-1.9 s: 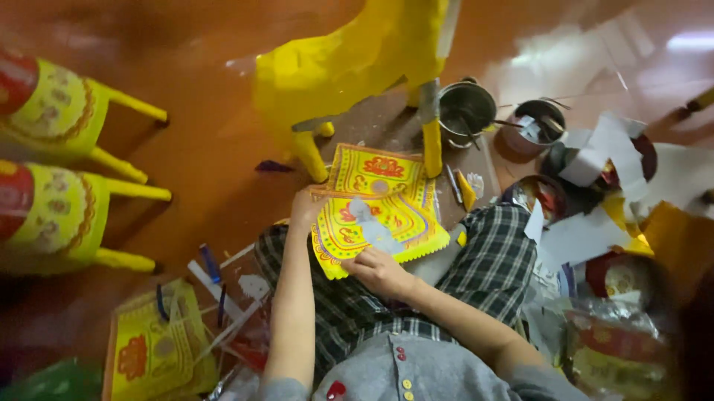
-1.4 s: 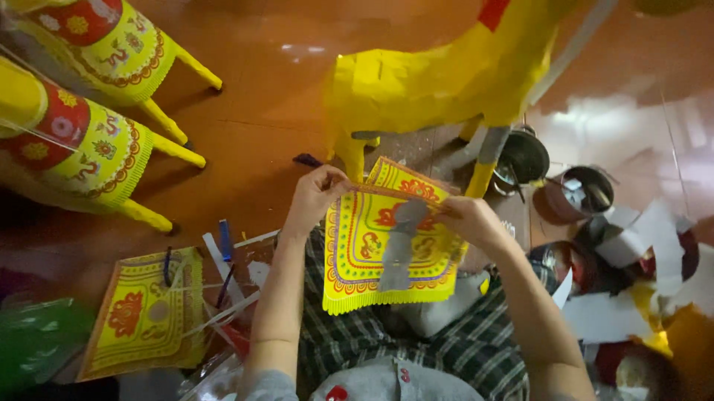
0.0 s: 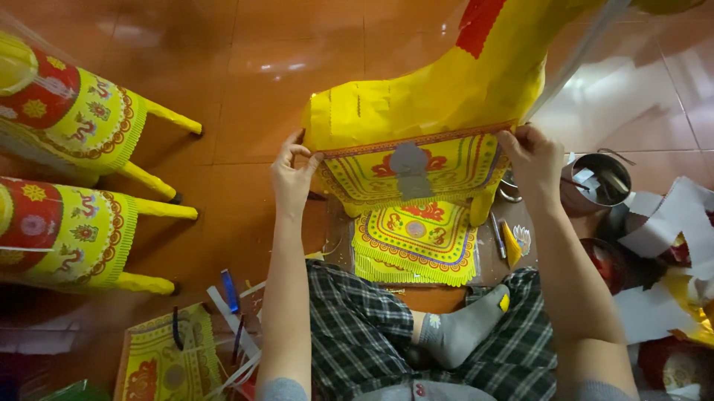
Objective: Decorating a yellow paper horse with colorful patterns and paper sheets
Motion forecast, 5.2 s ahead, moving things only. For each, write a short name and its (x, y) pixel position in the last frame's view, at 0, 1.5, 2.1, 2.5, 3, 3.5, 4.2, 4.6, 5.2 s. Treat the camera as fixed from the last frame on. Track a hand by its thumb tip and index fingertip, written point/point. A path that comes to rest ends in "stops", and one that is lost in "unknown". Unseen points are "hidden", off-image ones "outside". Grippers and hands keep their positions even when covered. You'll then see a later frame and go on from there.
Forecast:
yellow paper horse: (430, 106) (430, 109) (409, 110) stops
red ornamental cutout with white back: (653, 314) (653, 314) (653, 314) (653, 314) (653, 314) (624, 315) (426, 266) (408, 251) (408, 242)
thin glue brush: (524, 187) (524, 187) (524, 187) (524, 187) (524, 187) (524, 187) (524, 187) (524, 174) (527, 168)
left hand: (322, 153)/(310, 156) (415, 109)/(399, 88) (323, 139)/(295, 100) (313, 146)/(303, 121) (399, 253)/(393, 250) (396, 267)/(395, 263) (432, 290)/(423, 260) (407, 264)/(401, 256) (400, 242)/(394, 248)
right hand: (501, 132)/(509, 141) (492, 116)/(566, 64) (542, 233)/(535, 223) (550, 270)/(542, 261) (635, 337)/(629, 342) (622, 334)/(636, 331) (444, 291)/(447, 288) (521, 201)/(527, 186) (532, 186)/(533, 177)

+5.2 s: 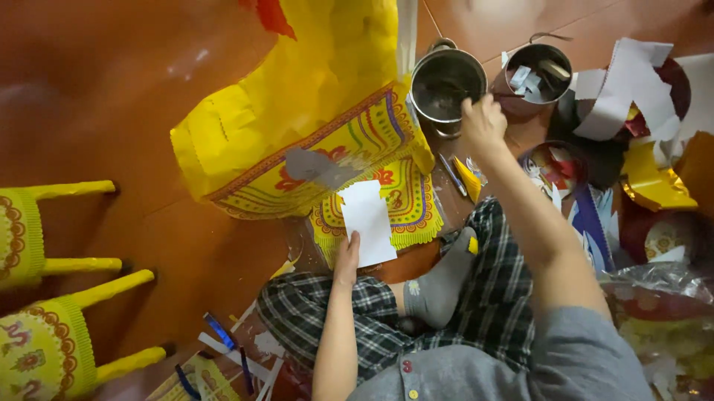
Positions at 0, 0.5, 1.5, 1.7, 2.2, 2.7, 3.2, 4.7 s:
thin glue brush: (460, 98) (448, 151) (372, 209) (379, 251) (391, 264) (393, 225) (392, 221) (404, 201)
left hand: (357, 230)/(358, 233) (365, 233)/(361, 227) (362, 227)/(359, 228) (359, 226)/(357, 225) (350, 226)/(354, 228) (362, 226)/(362, 228) (364, 226)/(365, 228) (378, 234)/(372, 230)
right hand: (469, 118)/(468, 107) (458, 176)/(455, 169) (396, 247)/(382, 226) (403, 284)/(390, 263) (411, 289)/(404, 275) (416, 257)/(403, 233) (414, 256)/(403, 231) (414, 225)/(403, 210)

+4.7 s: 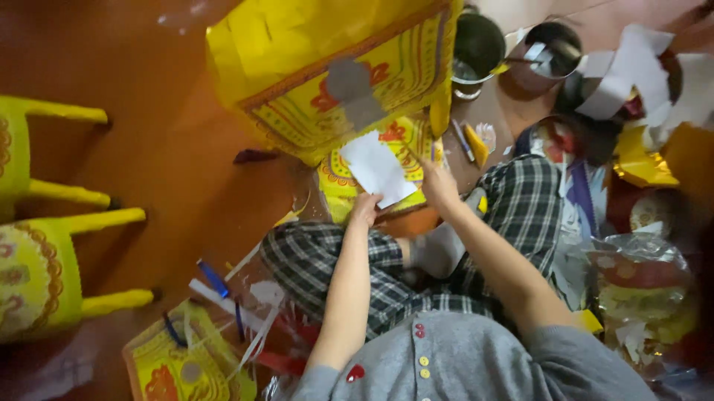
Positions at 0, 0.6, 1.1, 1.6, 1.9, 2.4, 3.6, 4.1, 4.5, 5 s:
yellow paper horse: (324, 31) (324, 31) (324, 31) (324, 31) (324, 31) (324, 31) (324, 31) (324, 31) (324, 31) outside
red ornamental cutout with white back: (377, 169) (386, 172) (427, 197) (412, 201) (352, 157) (220, 12) (252, 37) (258, 41) (274, 17) (318, 21)
thin glue brush: (415, 156) (488, 105) (483, 78) stops
left hand: (385, 191)/(377, 188) (384, 189)/(377, 179) (380, 213)/(378, 200) (359, 201)/(353, 187) (330, 169)/(329, 170) (233, 14)/outside (308, 73)/(259, 20) (319, 74)/(264, 16) (313, 92)/(265, 18) outside
right hand: (425, 177)/(415, 163) (500, 135)/(497, 123) (441, 186)/(409, 167) (399, 194)/(398, 184) (385, 145)/(383, 136) outside outside (276, 28)/outside (336, 63)/outside (475, 179)/(476, 175)

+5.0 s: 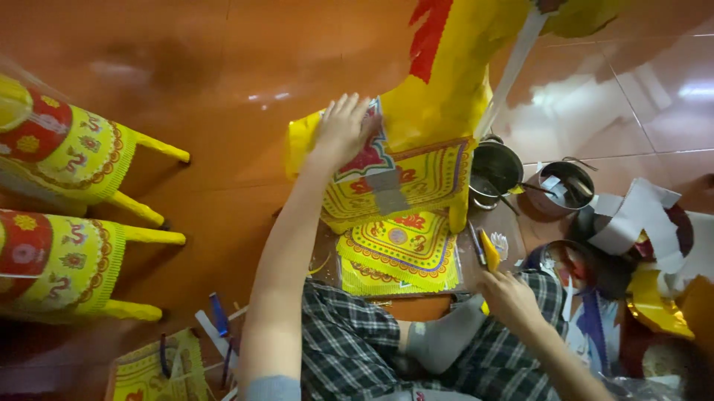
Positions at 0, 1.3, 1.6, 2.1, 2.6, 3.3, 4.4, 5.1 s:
yellow paper horse: (402, 123) (323, 140) (319, 113) (345, 101) (385, 104) (384, 117) (373, 113) (373, 113)
red ornamental cutout with white back: (366, 143) (240, 151) stops
left hand: (374, 117)/(367, 101) (404, 275)/(385, 248) (424, 275)/(410, 248) (402, 267)/(390, 244) (352, 219)/(334, 202) (354, 222)/(335, 203) (432, 319)/(426, 316) (433, 317)/(428, 318)
right hand: (478, 284)/(480, 281) (402, 253)/(408, 223) (426, 195)/(442, 157) (431, 184)/(429, 169) (415, 198)/(425, 185) (427, 215)/(436, 193) (670, 360)/(672, 362) outside/(691, 395)

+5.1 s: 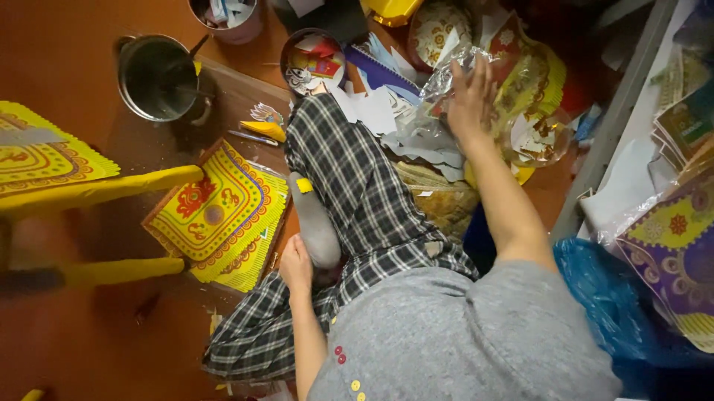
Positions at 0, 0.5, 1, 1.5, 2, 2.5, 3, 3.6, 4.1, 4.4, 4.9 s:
curved yellow and red sheet with white back: (522, 78) (522, 78) (513, 74) (506, 80) (511, 74) (514, 79) (515, 84) (523, 89) (520, 98) (469, 101) outside
clear plastic bag: (480, 84) (466, 125) (472, 156) stops
left hand: (296, 239)/(301, 237) (297, 238)/(300, 236) (297, 239)/(300, 236) (297, 237)/(300, 236) (296, 238)/(299, 236) (297, 242)/(300, 240) (298, 242)/(303, 243) (295, 246)/(302, 251) (292, 246)/(301, 256) (294, 247)/(301, 259) (132, 321)/(191, 284)
right hand: (451, 90)/(452, 61) (422, 160)/(426, 162) (450, 105)/(453, 101) (448, 127)/(454, 125) (442, 113)/(446, 102) (463, 110)/(468, 106) (471, 111)/(480, 104) (484, 96)/(479, 92) (490, 74)/(496, 80) (473, 80)/(475, 77) (215, 300)/(217, 296)

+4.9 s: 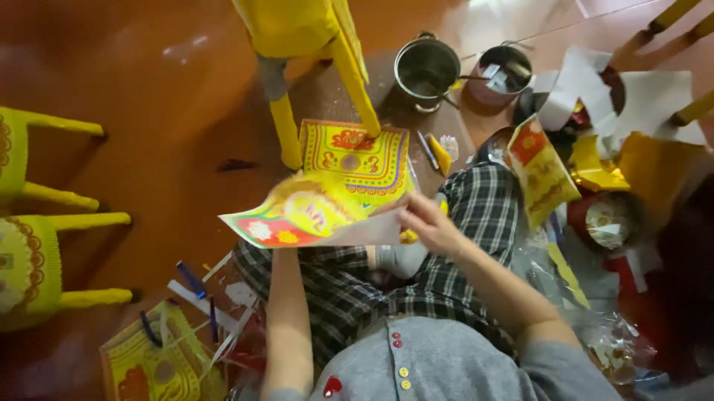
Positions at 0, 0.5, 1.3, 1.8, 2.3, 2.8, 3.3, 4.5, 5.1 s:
thin glue brush: (444, 97) (444, 97) (439, 83) (419, 101) (402, 177) (362, 165) (301, 199) (388, 145) (420, 156)
curved yellow and red sheet with white back: (318, 214) (355, 165) (348, 183) (352, 192) (353, 192) (347, 195) (344, 188) (351, 191) (349, 196)
left hand: (325, 166)/(351, 186) (333, 191)/(325, 173) (314, 198)/(297, 192) (319, 207)/(308, 194) (322, 214)/(314, 206) (317, 212)/(304, 198) (304, 210)/(302, 201) (307, 206)/(298, 201) (315, 206)/(311, 193)
right hand: (398, 209)/(395, 208) (416, 121)/(419, 122) (447, 97)/(449, 95) (435, 134)/(430, 131) (432, 191)/(420, 181) (389, 191)/(377, 176) (336, 211)/(319, 205) (407, 170)/(411, 158) (436, 160)/(431, 158)

